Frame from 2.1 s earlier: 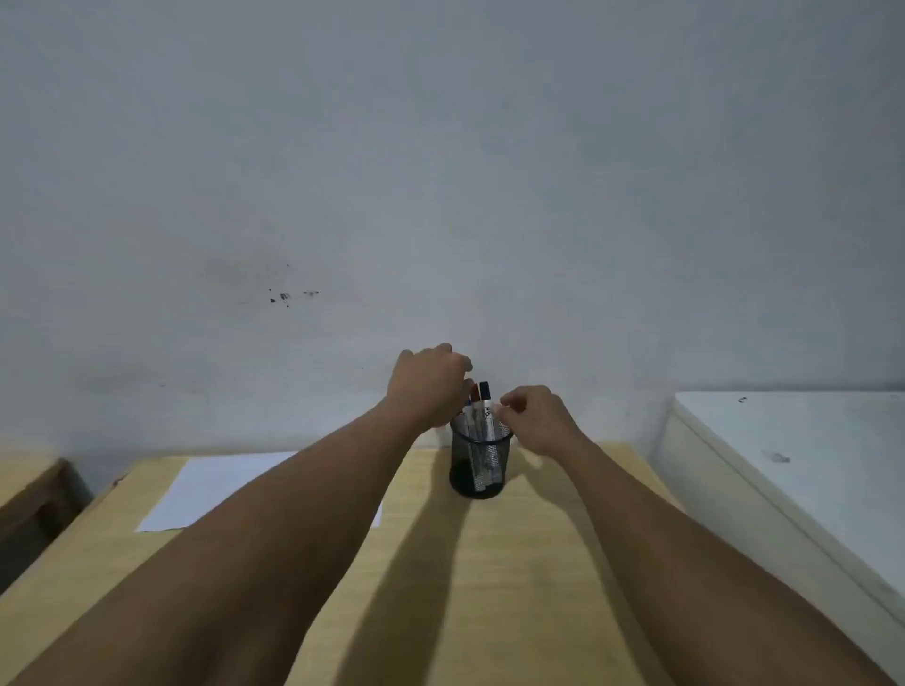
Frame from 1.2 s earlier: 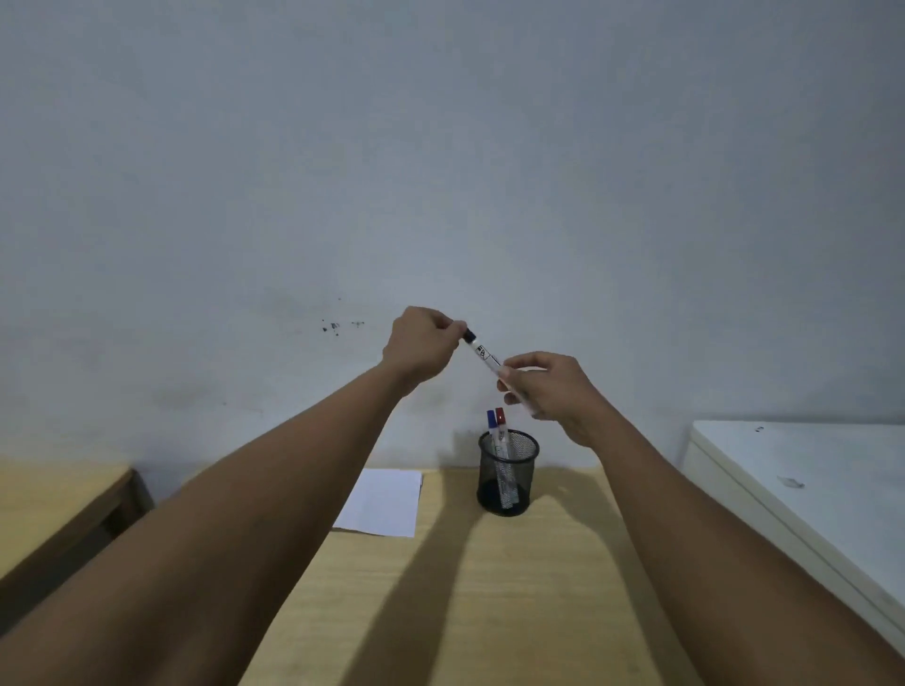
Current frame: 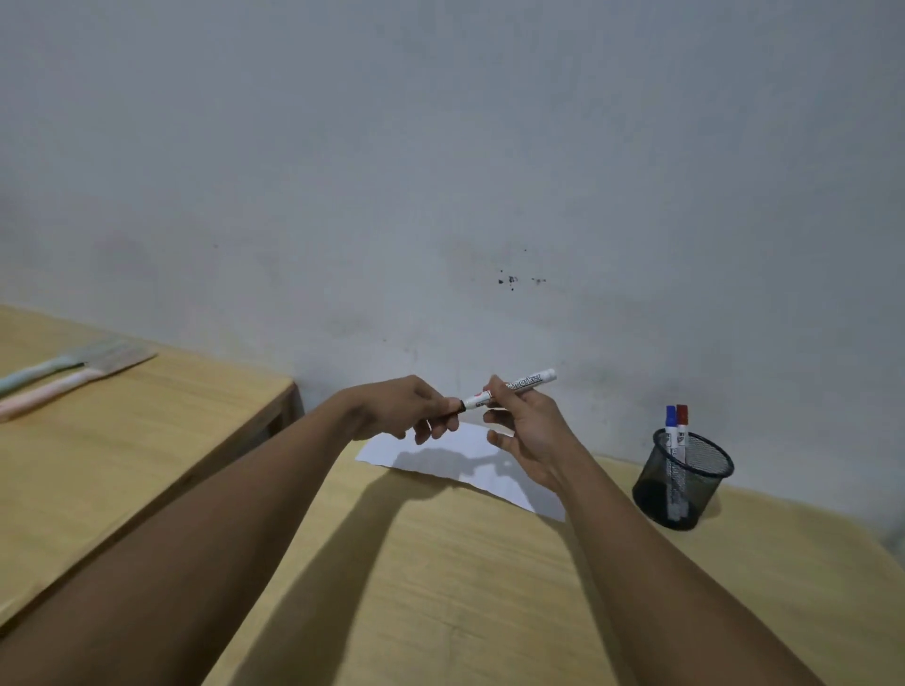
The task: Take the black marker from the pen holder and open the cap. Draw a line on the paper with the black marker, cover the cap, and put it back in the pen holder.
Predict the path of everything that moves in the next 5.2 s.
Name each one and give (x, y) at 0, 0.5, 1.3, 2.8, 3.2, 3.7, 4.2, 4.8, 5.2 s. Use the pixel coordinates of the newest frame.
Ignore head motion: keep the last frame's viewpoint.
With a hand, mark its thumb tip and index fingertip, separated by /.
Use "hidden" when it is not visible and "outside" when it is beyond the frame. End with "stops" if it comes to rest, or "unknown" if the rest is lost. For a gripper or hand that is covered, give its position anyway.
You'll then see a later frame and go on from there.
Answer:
black marker: (508, 389) (489, 432) (532, 519) (484, 466) (486, 467) (530, 440) (689, 429) (774, 407) (759, 403)
white paper sheet: (470, 463) (459, 457) (496, 520) (555, 573) stops
black marker cap: (457, 407) (419, 424) (436, 518) (442, 528) (443, 527) (443, 519) (586, 445) (695, 404) (742, 363)
left hand: (461, 402)/(449, 434) (422, 419)/(414, 425) (441, 522)/(436, 531) (448, 530)/(443, 536) (447, 530)/(443, 537) (452, 522)/(450, 527) (601, 457)/(598, 449) (722, 410)/(707, 407) (772, 372)/(749, 371)
right hand: (487, 380)/(479, 396) (477, 432)/(469, 406) (539, 532)/(522, 483) (452, 480)/(450, 486) (451, 481)/(452, 490) (493, 441)/(490, 447) (634, 432)/(631, 441) (747, 395)/(842, 383) (747, 410)/(741, 399)

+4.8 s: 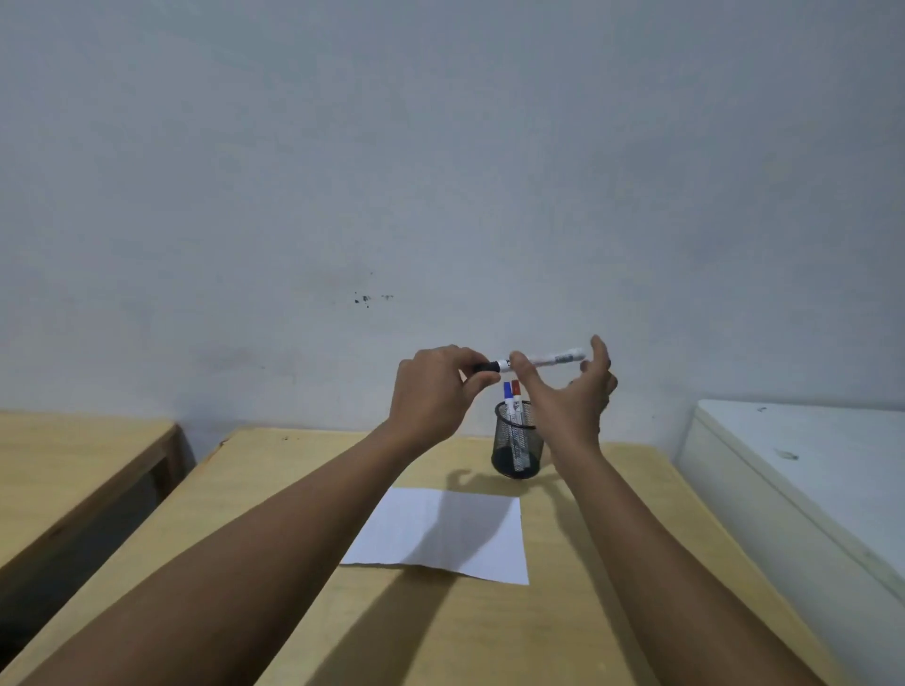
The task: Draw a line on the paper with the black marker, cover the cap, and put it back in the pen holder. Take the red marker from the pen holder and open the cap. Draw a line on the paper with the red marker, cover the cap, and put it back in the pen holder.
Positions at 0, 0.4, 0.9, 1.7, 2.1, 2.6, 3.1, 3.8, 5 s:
black marker: (536, 361) (544, 363) (536, 393) (523, 422) stops
red marker: (520, 424) (520, 424) (520, 424) (523, 395) (522, 321) (522, 306) (455, 312) (361, 455) (364, 463)
black marker cap: (486, 368) (526, 336) (538, 362) (516, 384) stops
red marker cap: (515, 388) (515, 388) (517, 379) (522, 364) (504, 288) (462, 308) (379, 332) (323, 505) (325, 508)
left hand: (495, 367)/(492, 368) (537, 338)/(529, 341) (525, 375)/(512, 374) (524, 353)/(526, 354) (500, 277)/(506, 273) (457, 307)/(454, 308) (367, 321)/(366, 363) (323, 499)/(319, 514) (323, 501)/(318, 521)
right hand: (510, 354)/(577, 338) (535, 370)/(533, 363) (530, 384)/(536, 377) (551, 359)/(552, 363) (529, 326)/(531, 327) (488, 289)/(477, 311) (424, 307)/(412, 323) (328, 468)/(331, 469) (326, 481)/(335, 490)

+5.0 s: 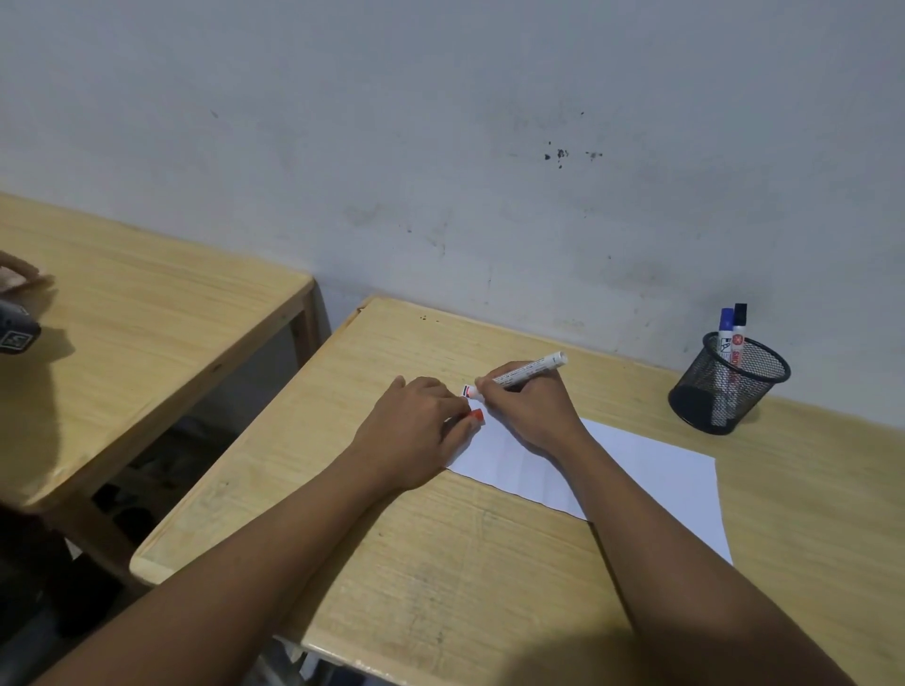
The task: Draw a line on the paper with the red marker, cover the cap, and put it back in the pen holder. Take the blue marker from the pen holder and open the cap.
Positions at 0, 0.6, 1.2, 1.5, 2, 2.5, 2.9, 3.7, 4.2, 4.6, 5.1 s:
red marker: (522, 373) (658, 317) outside outside (864, 318) (797, 319) (743, 362) (730, 368) stops
blue marker: (723, 366) (723, 366) (723, 366) (723, 366) (723, 366) (723, 366) (726, 363) (865, 213) (727, 233) (584, 303) (526, 363)
red marker cap: (477, 416) (531, 349) outside outside (892, 251) (824, 275) (760, 320) (733, 318) stops
blue marker cap: (727, 318) (727, 318) (727, 318) (727, 318) (727, 318) (727, 318) (732, 317) (770, 181) (616, 251) (478, 343) (459, 421)
left hand: (478, 410)/(465, 426) (533, 354)/(537, 350) outside outside outside/(897, 240) (761, 305)/(720, 286) (732, 324)/(722, 311) (778, 169)/(762, 184) (623, 264)/(586, 288) (487, 345)/(472, 362) (470, 421)/(463, 410)
right hand: (477, 385)/(485, 396) (606, 312)/(602, 322) outside outside (871, 298)/(873, 295) (811, 294)/(826, 245) (765, 335)/(762, 298) (872, 218)/(854, 228) (666, 217)/(638, 248) (539, 312)/(535, 317) (490, 374)/(495, 378)

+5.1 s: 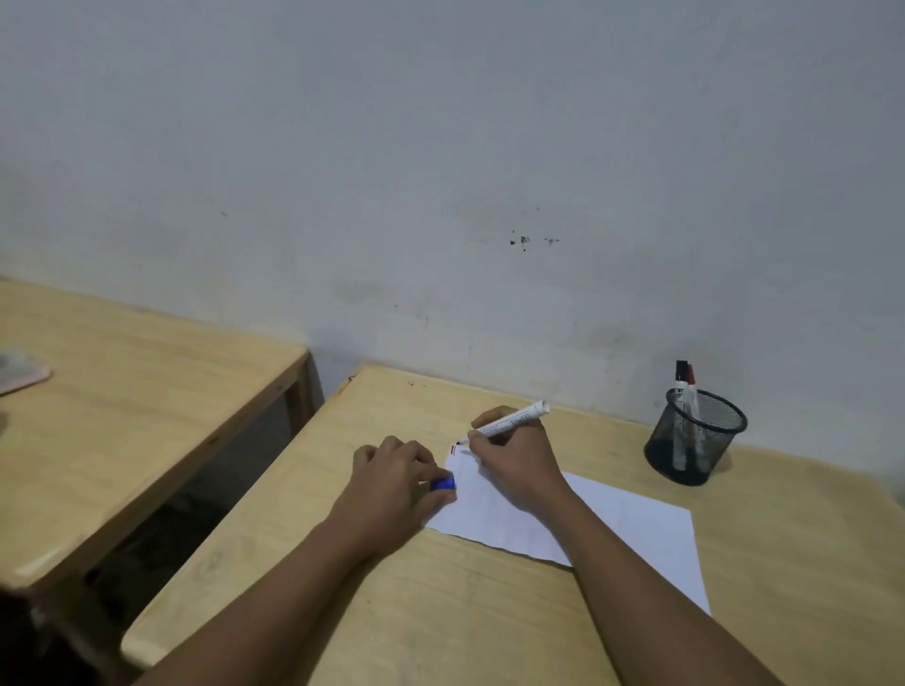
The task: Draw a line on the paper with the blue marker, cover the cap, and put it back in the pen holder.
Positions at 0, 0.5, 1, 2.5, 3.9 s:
blue marker: (505, 424) (503, 428) (502, 429) (902, 328) (749, 382)
blue marker cap: (444, 484) (443, 483) (443, 483) (752, 348) (762, 340)
left hand: (454, 483)/(448, 473) (454, 482)/(447, 473) (454, 482)/(446, 474) (729, 350)/(724, 332) (701, 440)/(691, 400)
right hand: (472, 437)/(476, 440) (471, 434)/(473, 448) (467, 438)/(471, 450) (776, 305)/(740, 337) (737, 365)/(745, 323)

